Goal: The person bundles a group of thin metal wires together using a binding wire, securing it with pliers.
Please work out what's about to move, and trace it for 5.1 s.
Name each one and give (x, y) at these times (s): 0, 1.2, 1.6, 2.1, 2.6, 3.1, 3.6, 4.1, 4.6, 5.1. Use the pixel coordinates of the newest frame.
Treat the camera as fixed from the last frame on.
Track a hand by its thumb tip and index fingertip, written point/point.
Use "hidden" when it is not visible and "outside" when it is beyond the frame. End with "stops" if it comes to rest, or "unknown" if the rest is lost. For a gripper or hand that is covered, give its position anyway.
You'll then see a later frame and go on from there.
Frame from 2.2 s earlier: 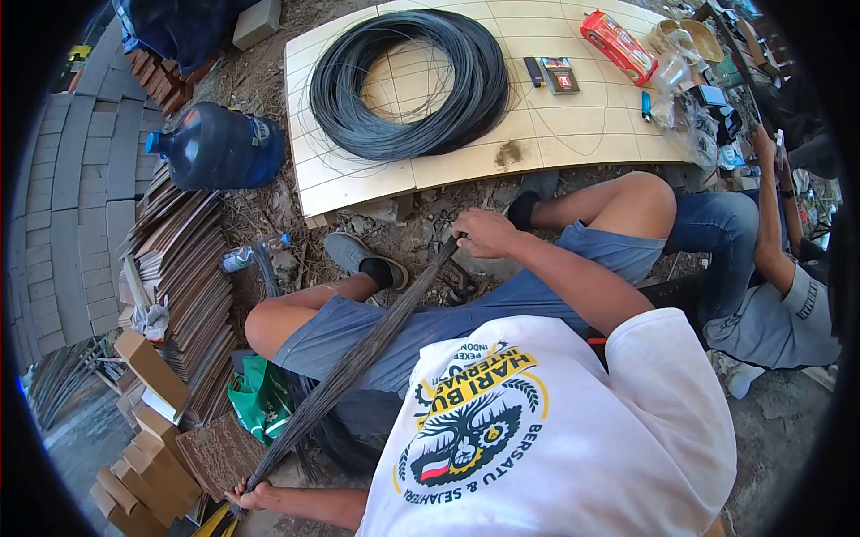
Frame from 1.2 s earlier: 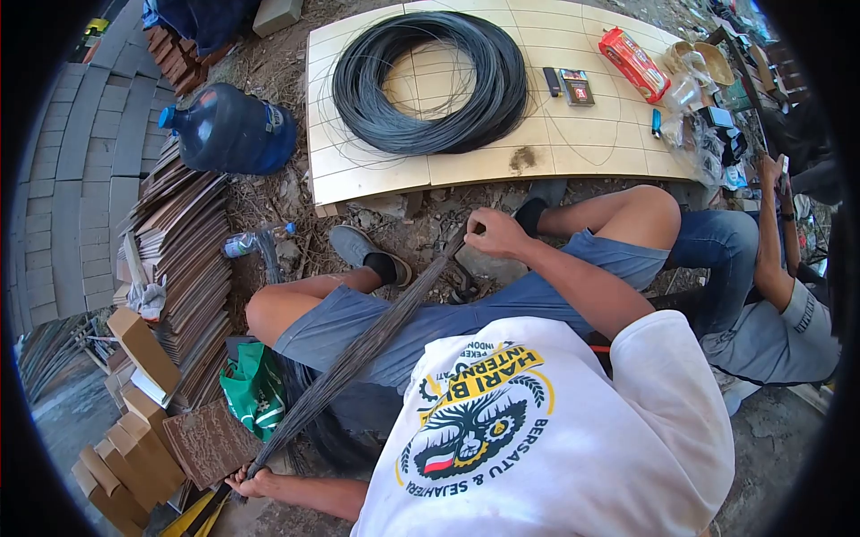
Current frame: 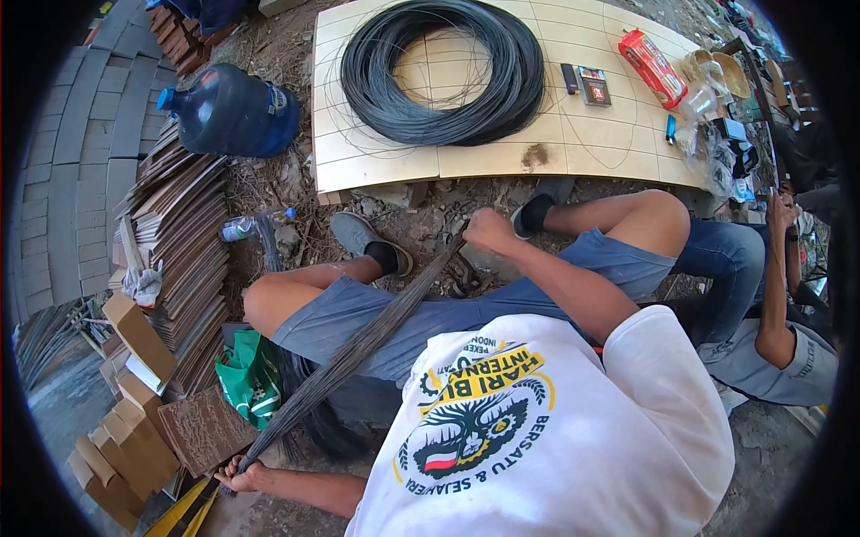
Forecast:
long bundle of thin dark metal wires: (349, 357) (357, 351) (360, 346) (362, 347) (366, 347) (360, 353) (370, 343) (383, 333) (394, 327) (388, 335)
left hand: (211, 477)/(219, 472) (222, 468)/(230, 465) (221, 460)/(231, 460) (219, 463)/(226, 461) (215, 460)/(225, 460) (221, 458)/(232, 460) (237, 436)/(247, 437) (253, 423)/(263, 423) (266, 421)/(279, 424) (510, 258)/(477, 221)
right hand: (471, 234)/(476, 234) (476, 214)/(476, 218) (488, 225)/(483, 219) (487, 231)/(490, 229) (502, 236)/(501, 208) (466, 262)/(466, 244) (477, 255)/(481, 241) (491, 248)/(497, 232) (498, 227)/(510, 215) (511, 198)/(505, 182)

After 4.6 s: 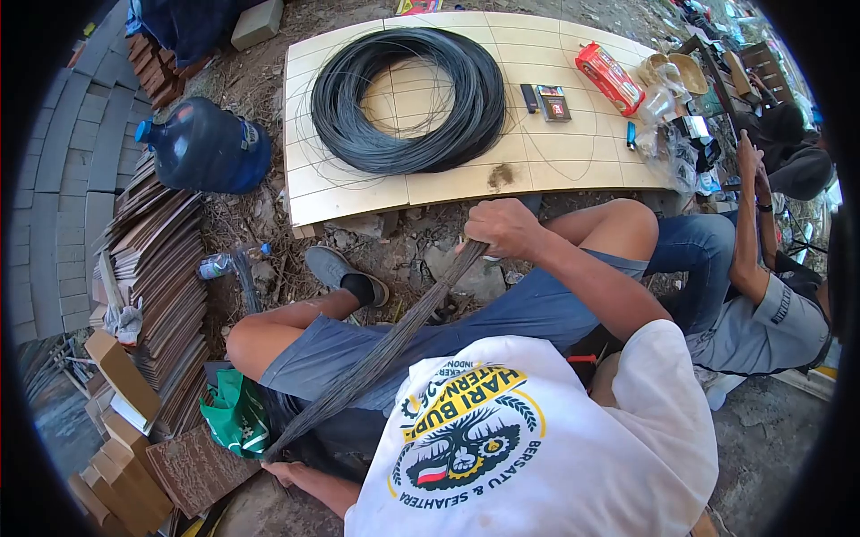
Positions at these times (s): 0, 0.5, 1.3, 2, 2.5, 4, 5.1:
long bundle of thin dark metal wires: (376, 356) (370, 361) (408, 350) (394, 354) (391, 356) (401, 361) (400, 373)
left hand: (256, 458)/(269, 461) (483, 275)/(449, 243) (494, 262)/(463, 257) (464, 239)/(454, 243) (464, 240)/(458, 242) (502, 273)/(465, 258) (501, 288)/(468, 266)
right hand: (470, 248)/(480, 235) (480, 218)/(473, 204) (493, 222)/(485, 228) (489, 216)/(485, 212) (489, 203)/(484, 199) (450, 210)/(432, 245) (441, 239)/(444, 244)

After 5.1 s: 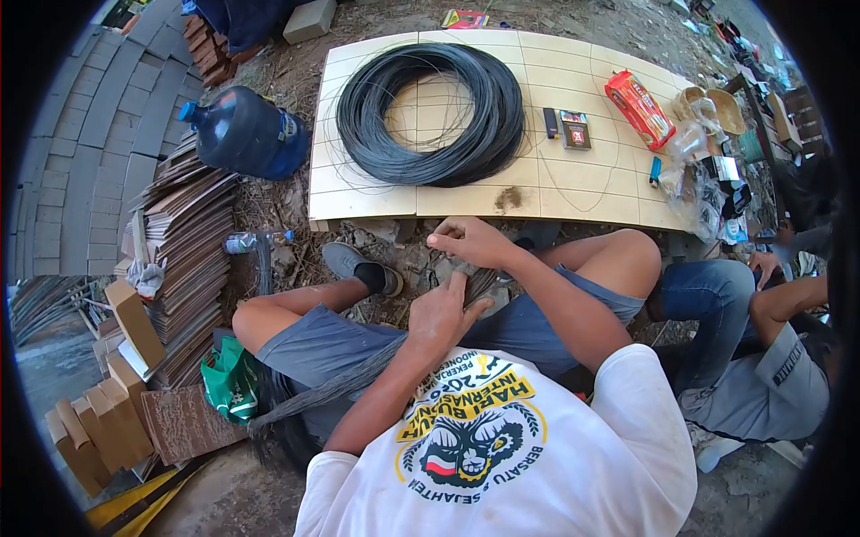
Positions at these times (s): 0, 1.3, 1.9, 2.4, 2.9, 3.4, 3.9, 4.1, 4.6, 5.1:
long bundle of thin dark metal wires: (374, 369) (83, 339) (78, 253) (88, 323) (141, 372) (134, 404) (136, 392) (120, 358) (92, 324) (103, 355)
right hand: (432, 252)/(439, 257) (277, 271)/(285, 256) (275, 209)/(284, 198) (290, 218)/(293, 205) (302, 227)/(295, 211) (287, 219)/(298, 212) (304, 229)/(309, 221) (312, 227)/(310, 218) (312, 286)/(311, 260) (350, 345)/(346, 311)

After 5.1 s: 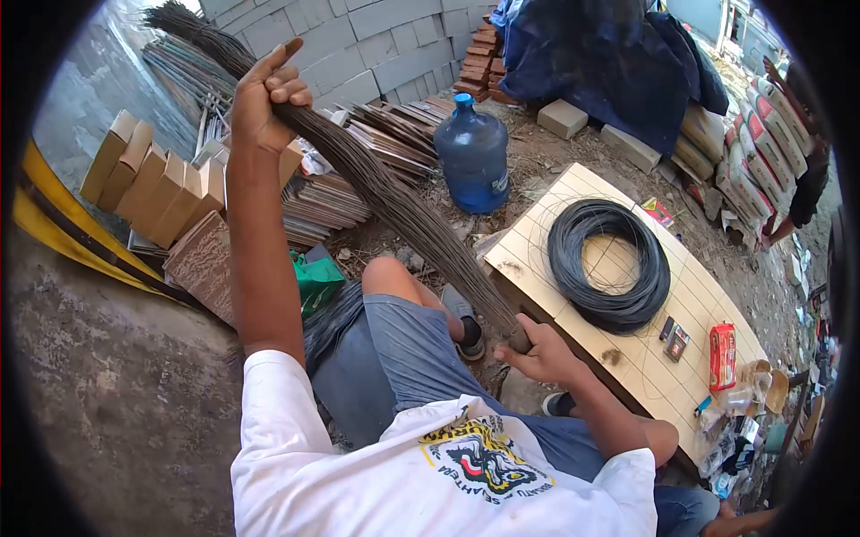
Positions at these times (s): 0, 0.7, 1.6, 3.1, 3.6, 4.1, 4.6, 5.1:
long bundle of thin dark metal wires: (352, 161) (376, 176) (444, 125) (525, 90) (513, 77) (438, 95) (374, 151) (388, 126)
left hand: (276, 46)/(301, 38) (402, 101)/(416, 105) (509, 173)/(516, 147) (562, 196)/(598, 181) (585, 176)/(586, 169) (544, 159)/(544, 167) (523, 173)/(517, 183) (516, 173)/(512, 170)
right hand: (494, 353)/(506, 333) (482, 362)/(497, 345) (487, 363)/(503, 331) (509, 314)/(520, 296) (515, 282)/(529, 264) (514, 295)/(531, 270) (520, 271)/(536, 265) (530, 286)/(539, 271)

